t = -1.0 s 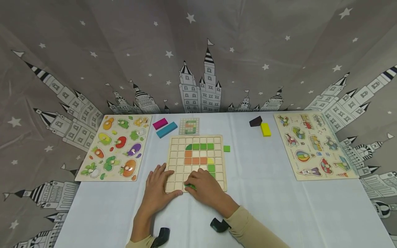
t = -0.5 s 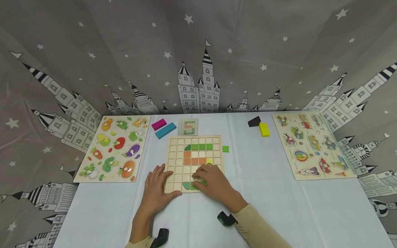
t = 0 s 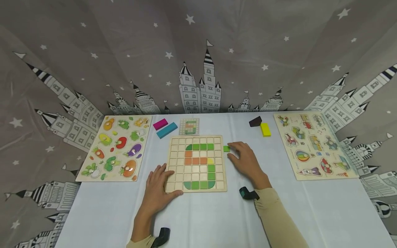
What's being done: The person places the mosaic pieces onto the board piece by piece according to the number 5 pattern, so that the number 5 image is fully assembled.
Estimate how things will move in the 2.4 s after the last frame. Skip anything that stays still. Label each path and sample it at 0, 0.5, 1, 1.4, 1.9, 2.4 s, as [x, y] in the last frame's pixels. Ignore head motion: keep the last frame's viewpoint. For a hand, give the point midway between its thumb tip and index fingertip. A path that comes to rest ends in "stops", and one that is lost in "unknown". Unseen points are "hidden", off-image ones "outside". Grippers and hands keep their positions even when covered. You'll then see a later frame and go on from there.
light green square mosaic tile: [226, 149] [227, 150] [228, 150] [205, 164] [188, 178] [187, 177]
right hand: [220, 149] [219, 149] [219, 149] [197, 165] [180, 179] [178, 179]

